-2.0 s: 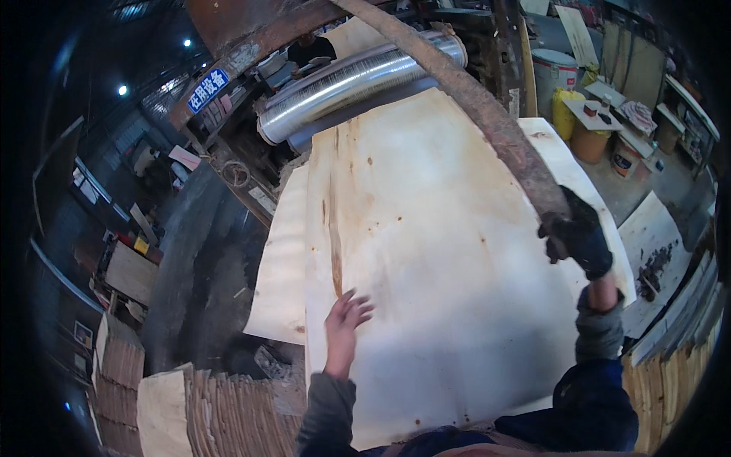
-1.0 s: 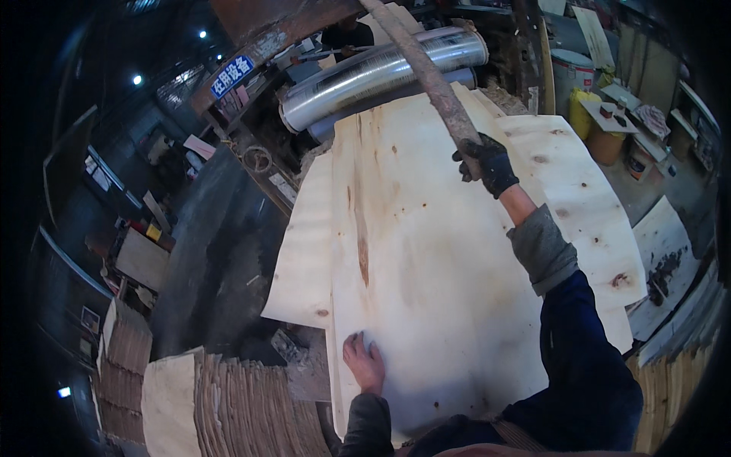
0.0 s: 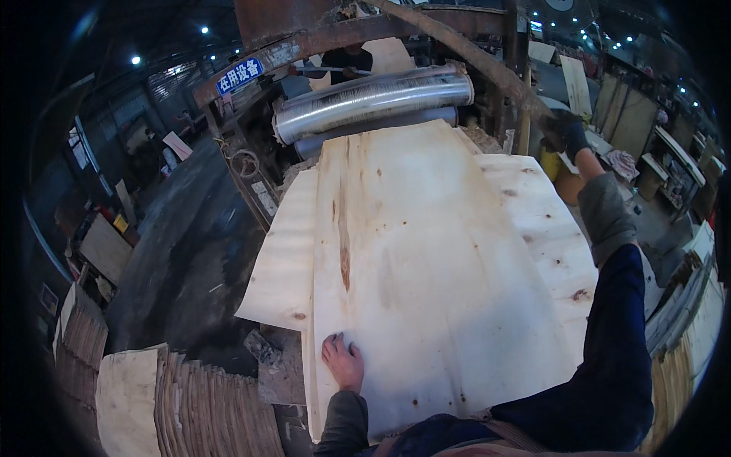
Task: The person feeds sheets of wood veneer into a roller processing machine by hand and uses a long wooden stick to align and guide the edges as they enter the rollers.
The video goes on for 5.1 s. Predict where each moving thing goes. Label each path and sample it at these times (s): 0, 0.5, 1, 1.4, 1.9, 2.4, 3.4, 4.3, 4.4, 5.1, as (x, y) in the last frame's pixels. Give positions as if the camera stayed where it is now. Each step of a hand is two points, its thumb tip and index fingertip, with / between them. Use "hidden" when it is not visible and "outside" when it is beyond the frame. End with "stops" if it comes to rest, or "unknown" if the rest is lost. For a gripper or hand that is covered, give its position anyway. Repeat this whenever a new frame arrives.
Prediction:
long wooden stick: (477, 57) (446, 88) (441, 78) (434, 85) (423, 69) (416, 73) (440, 128) stops
pale veneer sheet with brown streak: (425, 246) (425, 246) (425, 246) (425, 246) (425, 246) (425, 246) (425, 246) (420, 281) (421, 283) (412, 274)
left hand: (352, 347)/(341, 336) (352, 350)/(341, 338) (352, 349)/(340, 337) (350, 350)/(339, 339) (351, 349)/(339, 337) (353, 348)/(341, 336) (350, 344)/(338, 334) (319, 379)/(315, 361) (320, 380)/(315, 361) (292, 369)/(287, 350)
right hand: (542, 123)/(546, 112) (489, 163)/(492, 160) (485, 153)/(488, 150) (469, 161)/(469, 156) (446, 144)/(448, 126) (438, 149)/(448, 131) (490, 339)/(483, 322) (490, 407)/(472, 408) (491, 406)/(472, 408) (470, 410)/(477, 405)

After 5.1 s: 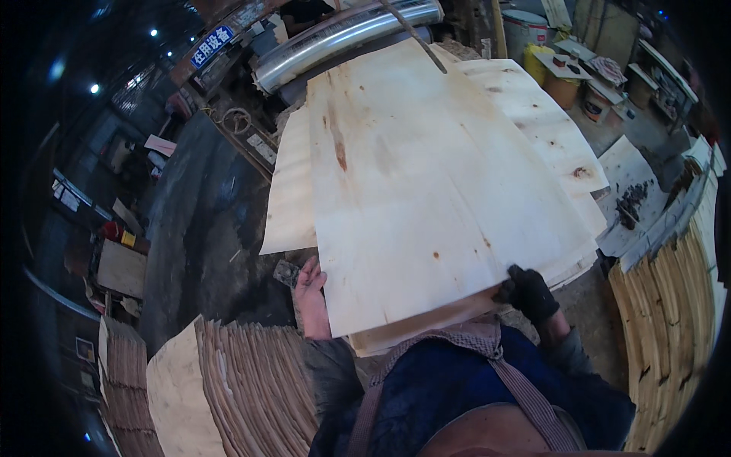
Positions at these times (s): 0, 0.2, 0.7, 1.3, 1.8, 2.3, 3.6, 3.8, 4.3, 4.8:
pale veneer sheet with brown streak: (417, 160) (418, 138) (413, 134) (414, 134) (410, 133) (412, 132) (414, 133) (413, 133) (408, 119) (400, 111)
left hand: (323, 276)/(315, 259) (336, 281)/(330, 270) (378, 308)/(361, 293) (377, 308)/(363, 293) (377, 309)/(364, 293) (379, 310)/(365, 293) (380, 311)/(366, 296) (379, 312)/(366, 299) (377, 309)/(363, 302) (381, 311)/(360, 302)
right hand: (500, 287)/(506, 282) (492, 232)/(489, 240) (480, 223)/(476, 233) (480, 224)/(474, 233) (480, 223)/(475, 232) (481, 223)/(477, 230) (481, 222)/(476, 228) (483, 218)/(478, 225) (464, 196)/(461, 206) (445, 182)/(442, 187)

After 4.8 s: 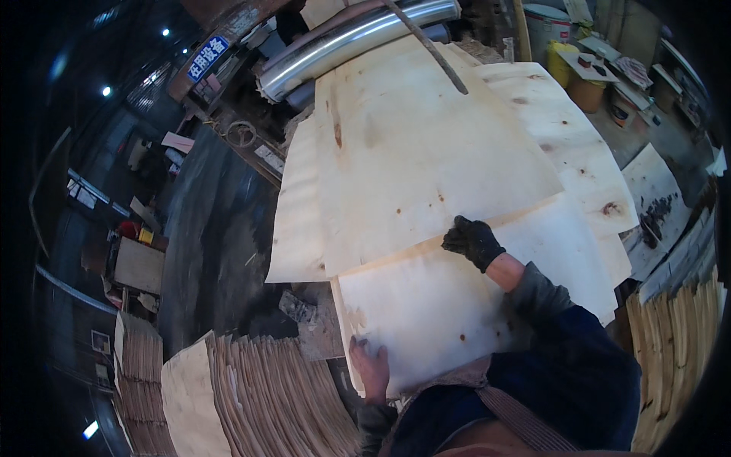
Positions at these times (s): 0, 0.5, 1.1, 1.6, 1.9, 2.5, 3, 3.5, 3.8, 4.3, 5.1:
pale veneer sheet with brown streak: (409, 134) (413, 135) (410, 135) (406, 131) (398, 97) (398, 97) hidden hidden hidden hidden hidden
pale veneer sheet with hole: (434, 299) (434, 299) (434, 299) (434, 299) (434, 299) (448, 211) (433, 219) (413, 147) (405, 110) (405, 110) hidden
tan veneer sheet with splits: hidden hidden hidden hidden hidden hidden hidden (448, 313) (448, 313) (427, 233) (413, 159)
left hand: (383, 350)/(363, 341) (381, 347)/(357, 333) (380, 346)/(362, 334) (378, 345)/(355, 333) (376, 341)/(356, 328) (363, 326)/(358, 315) (337, 325)/(338, 311) (371, 344)/(348, 330) (364, 341)/(347, 331) (331, 344)/(320, 323) (372, 346)/(346, 333)
right hand: (459, 218)/(455, 223) (458, 218)/(453, 225) (459, 219)/(455, 226) (453, 208)/(450, 217) (428, 193)/(419, 197) (499, 362)/(493, 361) (514, 357)/(519, 354) (470, 225)/(466, 230) (442, 208)/(430, 210) (498, 352)/(487, 354) (474, 220)/(468, 227)

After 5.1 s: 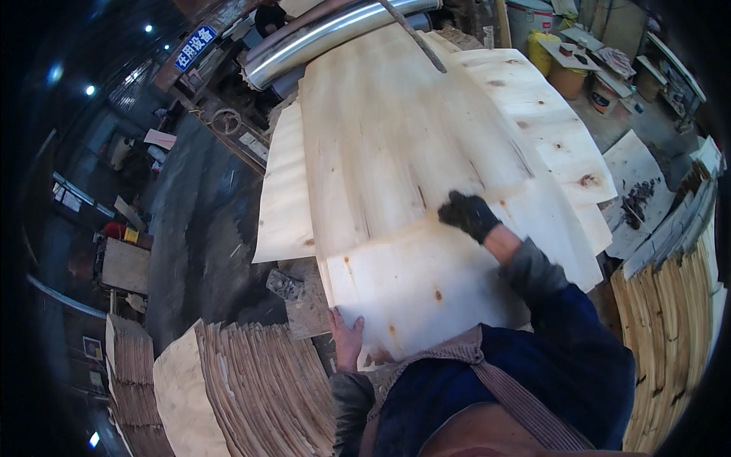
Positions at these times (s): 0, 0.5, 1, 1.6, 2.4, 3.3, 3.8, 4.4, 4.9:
tan veneer sheet with splits: (394, 131) (371, 83) (371, 83) hidden hidden hidden hidden hidden hidden
white veneer sheet with orange knots: (428, 280) (435, 214) (406, 214) (395, 129) (347, 61) hidden hidden hidden hidden
brownish mottled veneer sheet: hidden hidden hidden (432, 276) (421, 214) (410, 202) (409, 127) (335, 78) (335, 78)
white veneer sheet with brown knots: hidden hidden hidden hidden hidden hidden (441, 279) (435, 204) (405, 197)
left hand: (360, 320)/(333, 308) (342, 321)/(332, 301) (316, 319)/(307, 290) (364, 318)/(340, 305) (329, 315)/(321, 292) (350, 304)/(336, 281) (355, 307)/(333, 294) (346, 315)/(335, 288) (330, 310)/(322, 290)
right hand: (455, 191)/(448, 197) (454, 281)/(441, 278) (500, 335)/(502, 329) (456, 182)/(451, 185) (492, 322)/(481, 327) (511, 310)/(506, 319) (459, 192)/(452, 202) (463, 299)/(450, 295) (507, 298)/(498, 308)

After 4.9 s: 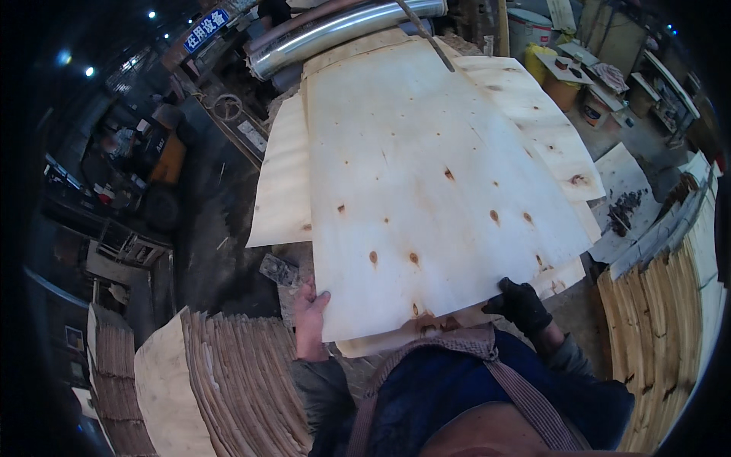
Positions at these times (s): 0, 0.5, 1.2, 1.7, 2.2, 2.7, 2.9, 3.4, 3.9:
white veneer sheet with brown knots: (417, 171) (411, 104) (358, 53) (358, 53) hidden hidden hidden hidden hidden
white knotted veneer sheet with notch: (394, 338) (394, 338) (424, 199) (420, 175) (403, 96) (354, 62) (354, 62) hidden hidden
notched veneer sheet with oval grain: hidden hidden hidden (393, 337) (393, 337) (425, 195) (419, 193) (412, 152) (391, 90)
left hand: (328, 292)/(320, 272) (363, 305)/(334, 291) (324, 302)/(317, 284) (315, 291)/(304, 275) (355, 303)/(335, 294) (331, 302)/(325, 281) (321, 295)/(316, 272) (340, 295)/(326, 282) (349, 300)/(335, 289)
right hand: (504, 283)/(494, 294) (447, 167)/(443, 169) (486, 309)/(476, 311) (491, 302)/(493, 298) (435, 157)/(429, 154) (472, 309)/(460, 308) (493, 324)/(484, 323) (481, 255)/(472, 257) (429, 169)/(420, 166)

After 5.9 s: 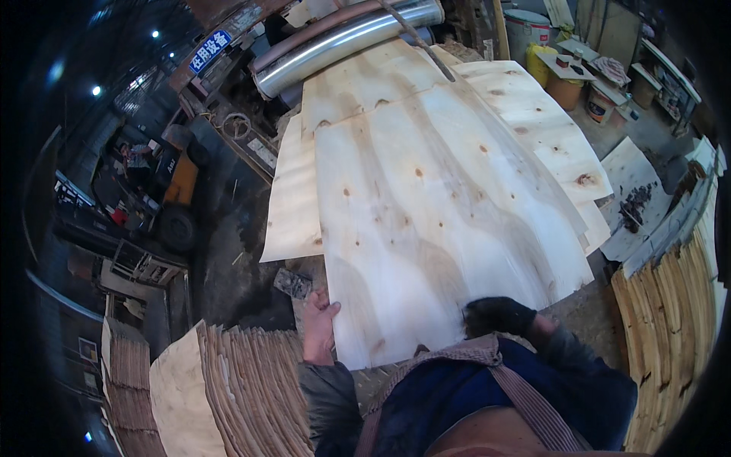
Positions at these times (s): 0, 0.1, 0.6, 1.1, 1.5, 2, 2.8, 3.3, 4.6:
veneer sheet with wavy grain: (432, 206) (424, 203) (418, 176) (398, 117) (372, 87) (372, 87) hidden hidden hidden
smooth tan veneer sheet: hidden hidden hidden (443, 243) (438, 198) (429, 177) (401, 109) (401, 109) hidden
tan veneer sheet with dark streaks: hidden hidden hidden hidden hidden (418, 324) (418, 324) (443, 192) (382, 90)
left hand: (339, 305)/(330, 287) (333, 302)/(325, 282) (332, 296)/(322, 281) (373, 312)/(346, 298) (367, 304)/(352, 278) (335, 306)/(325, 284) (366, 315)/(347, 302) (369, 305)/(358, 291) (363, 309)/(349, 287)
right hand: (483, 306)/(471, 308) (495, 314)/(484, 319) (497, 294)/(501, 296) (441, 177)/(432, 179) (468, 282)/(458, 277) (505, 273)/(494, 282) (441, 210)/(432, 209) (495, 299)/(487, 302) (462, 267)/(451, 263)

